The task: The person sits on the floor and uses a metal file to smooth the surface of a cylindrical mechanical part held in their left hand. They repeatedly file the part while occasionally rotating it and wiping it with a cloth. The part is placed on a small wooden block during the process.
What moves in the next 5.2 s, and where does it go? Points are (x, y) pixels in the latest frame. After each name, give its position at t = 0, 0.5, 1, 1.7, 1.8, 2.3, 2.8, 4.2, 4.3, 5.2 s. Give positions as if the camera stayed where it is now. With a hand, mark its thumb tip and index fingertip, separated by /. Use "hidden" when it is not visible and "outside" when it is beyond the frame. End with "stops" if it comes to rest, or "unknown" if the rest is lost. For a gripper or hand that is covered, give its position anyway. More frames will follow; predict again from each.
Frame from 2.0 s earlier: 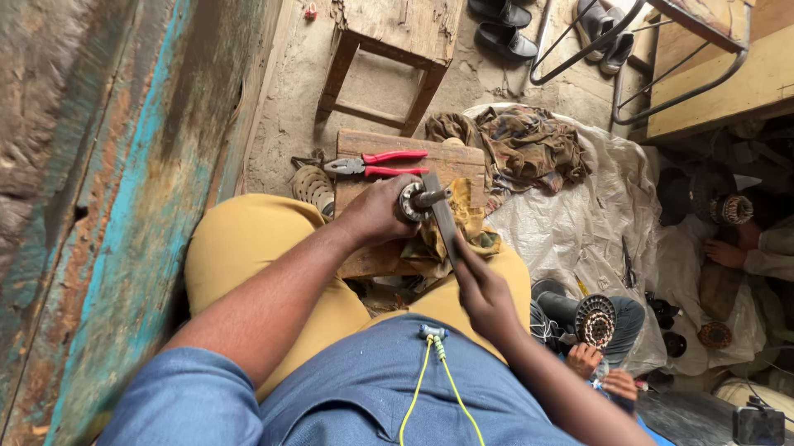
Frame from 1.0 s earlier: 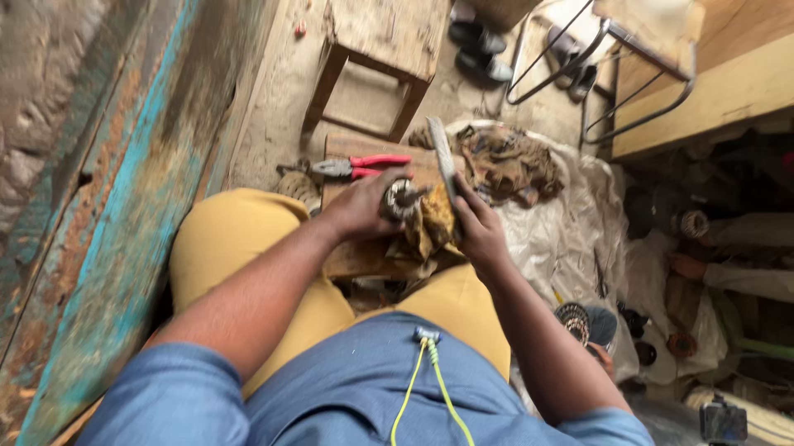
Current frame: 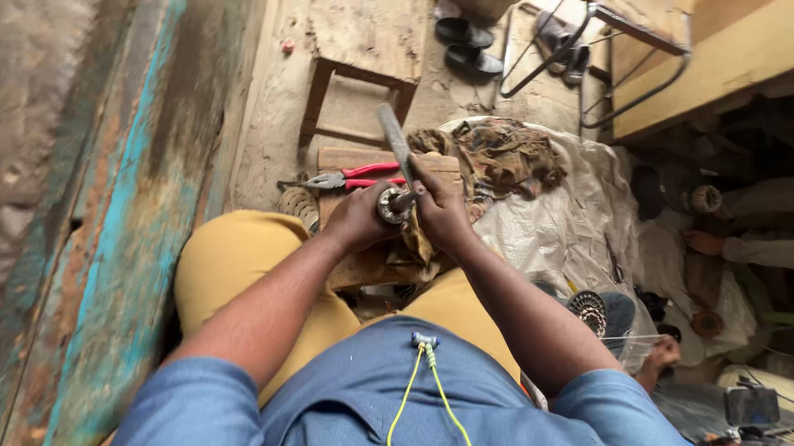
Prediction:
flat metal file: (403, 157) (404, 167) (468, 244) (431, 243) (411, 191) (429, 241) (440, 235) (441, 253) (425, 228) (429, 195)
right hand: (417, 188)/(412, 163) (420, 196)/(420, 173) (478, 279)/(473, 247) (445, 273)/(441, 238) (425, 235)/(423, 206) (446, 273)/(439, 243) (458, 266)/(449, 240) (457, 281)/(447, 250) (437, 263)/(433, 231) (439, 226)/(435, 201)

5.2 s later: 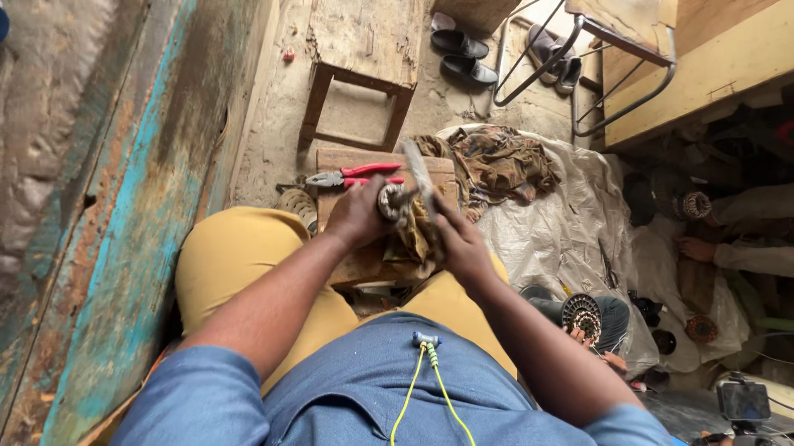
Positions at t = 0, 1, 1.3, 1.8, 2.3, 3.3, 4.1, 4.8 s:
flat metal file: (427, 191) (426, 165) (416, 194) (464, 226) (408, 175) (440, 233) (439, 246) (434, 235)
right hand: (437, 221)/(433, 197) (436, 192)/(434, 167) (428, 228)/(426, 203) (476, 250)/(469, 224) (423, 207)/(423, 190) (454, 258)/(448, 231) (454, 276)/(448, 246) (448, 265)/(441, 234)

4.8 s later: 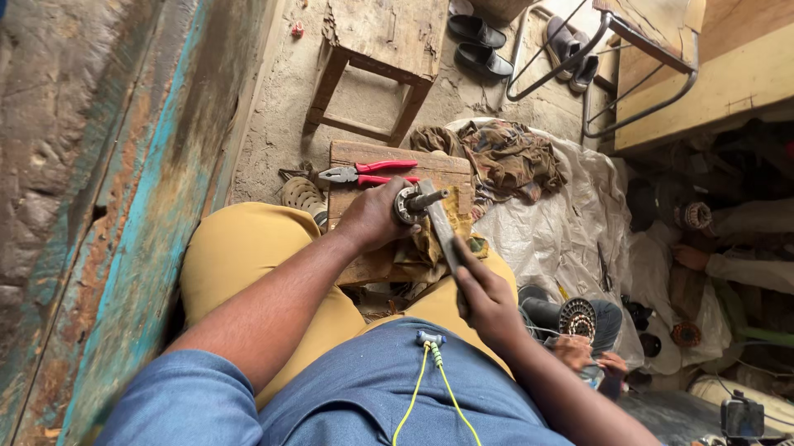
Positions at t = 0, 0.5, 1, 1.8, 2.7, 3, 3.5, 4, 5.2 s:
flat metal file: (447, 243) (444, 205) (443, 161) (419, 187) (446, 201) (424, 166) (466, 240) (430, 223) (421, 168)
right hand: (460, 275)/(453, 242) (460, 240)/(453, 211) (450, 189)/(449, 165) (431, 223)/(430, 192) (459, 227)/(457, 204) (430, 194)/(433, 172) (477, 271)/(470, 242) (439, 256)/(436, 225) (429, 199)/(428, 183)

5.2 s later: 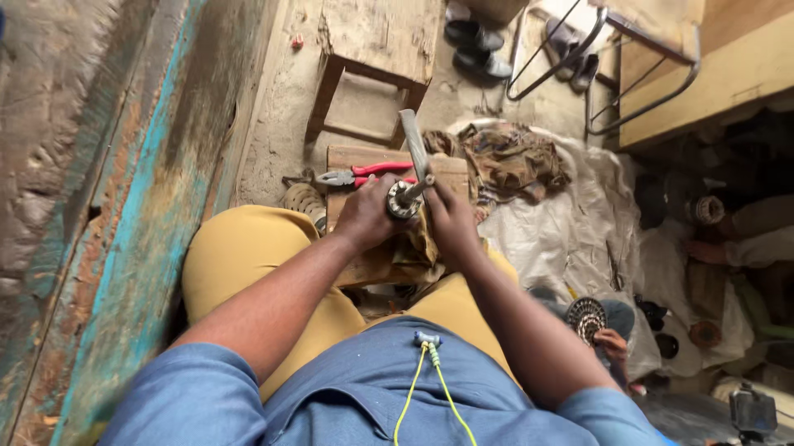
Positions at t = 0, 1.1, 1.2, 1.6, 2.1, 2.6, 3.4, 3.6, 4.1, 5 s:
flat metal file: (421, 162) (452, 243) (446, 245) (435, 182) (420, 160) (423, 189) (468, 235) (449, 240) (432, 170) (461, 221)
left hand: (416, 219)/(400, 180) (421, 230)/(402, 174) (421, 225)/(403, 179) (414, 225)/(403, 176) (417, 226)/(403, 181) (416, 227)/(404, 183) (418, 226)/(401, 171) (416, 233)/(407, 161) (411, 223)/(409, 179) (405, 228)/(405, 184)
right hand: (428, 193)/(428, 176) (463, 277)/(460, 244) (455, 273)/(450, 241) (449, 217)/(446, 187) (432, 194)/(430, 167) (435, 229)/(435, 198) (481, 265)/(475, 236) (465, 271)/(459, 240) (441, 200)/(438, 173) (475, 257)/(473, 227)

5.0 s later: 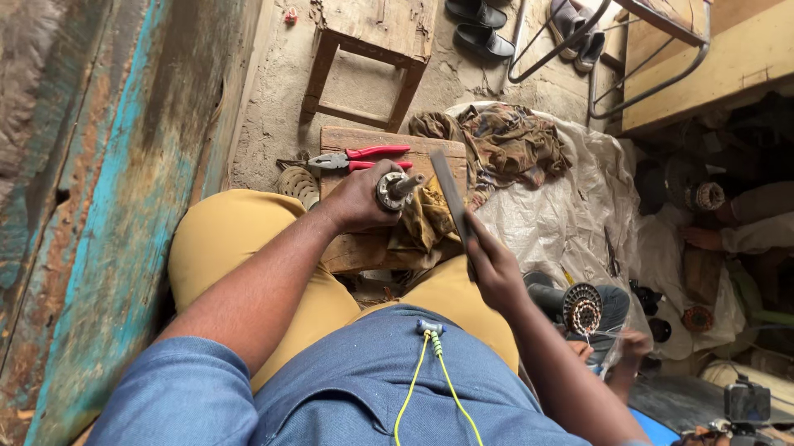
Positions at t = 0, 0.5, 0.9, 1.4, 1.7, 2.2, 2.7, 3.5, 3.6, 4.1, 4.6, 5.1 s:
flat metal file: (455, 209) (445, 246) (436, 247) (436, 241) (438, 241) (441, 245) (450, 239) (426, 200) (413, 152) (474, 222) (446, 220) (410, 164)
left hand: (399, 216)/(398, 172) (400, 218)/(401, 177) (399, 219)/(402, 176) (403, 215)/(394, 179) (400, 215)/(393, 179) (411, 219)/(386, 168) (408, 220)/(387, 147) (410, 212)/(396, 170) (412, 212)/(400, 168) (406, 215)/(399, 162) (410, 221)/(401, 160) (408, 217)/(399, 177)
right hand: (469, 245)/(467, 214) (464, 283)/(459, 248) (455, 279)/(449, 248) (449, 273)/(449, 240) (453, 273)/(449, 241) (456, 276)/(452, 244) (466, 273)/(462, 242) (443, 234)/(441, 203) (430, 186)/(430, 160) (484, 252)/(482, 222) (462, 254)/(460, 221) (425, 198)/(423, 175)

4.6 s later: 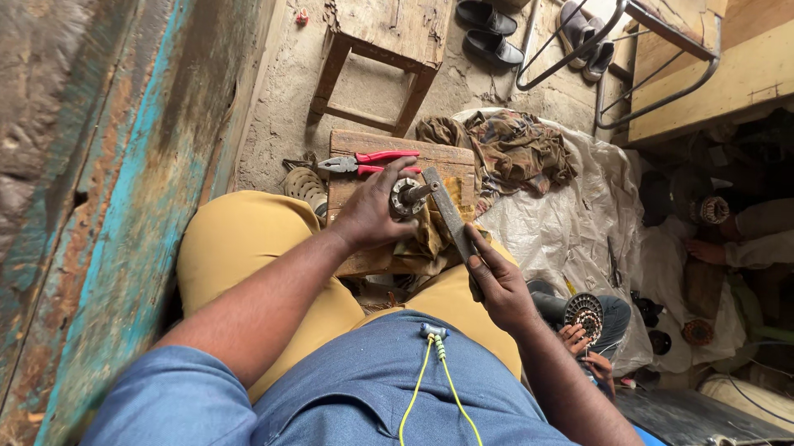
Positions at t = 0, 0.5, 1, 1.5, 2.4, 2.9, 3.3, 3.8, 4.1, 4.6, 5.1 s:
flat metal file: (455, 228) (421, 170) (452, 238) (446, 192) (444, 214) (457, 197) (481, 231) (455, 222) (451, 222) (424, 160) (491, 236)
left hand: (419, 228)/(412, 166) (417, 223)/(410, 183) (418, 222)/(410, 182) (417, 223)/(414, 175) (417, 227)/(420, 180) (425, 231)/(414, 176) (428, 230)/(416, 177) (422, 220)/(413, 172) stops
right hand: (471, 263)/(469, 230) (435, 205)/(434, 182) (470, 266)/(463, 234) (463, 230)/(459, 201) (464, 241)/(460, 209) (471, 227)/(471, 197) (489, 266)/(489, 235) (468, 261)/(467, 228) (464, 259)/(463, 224) (433, 198)/(431, 175) (495, 269)/(499, 238)

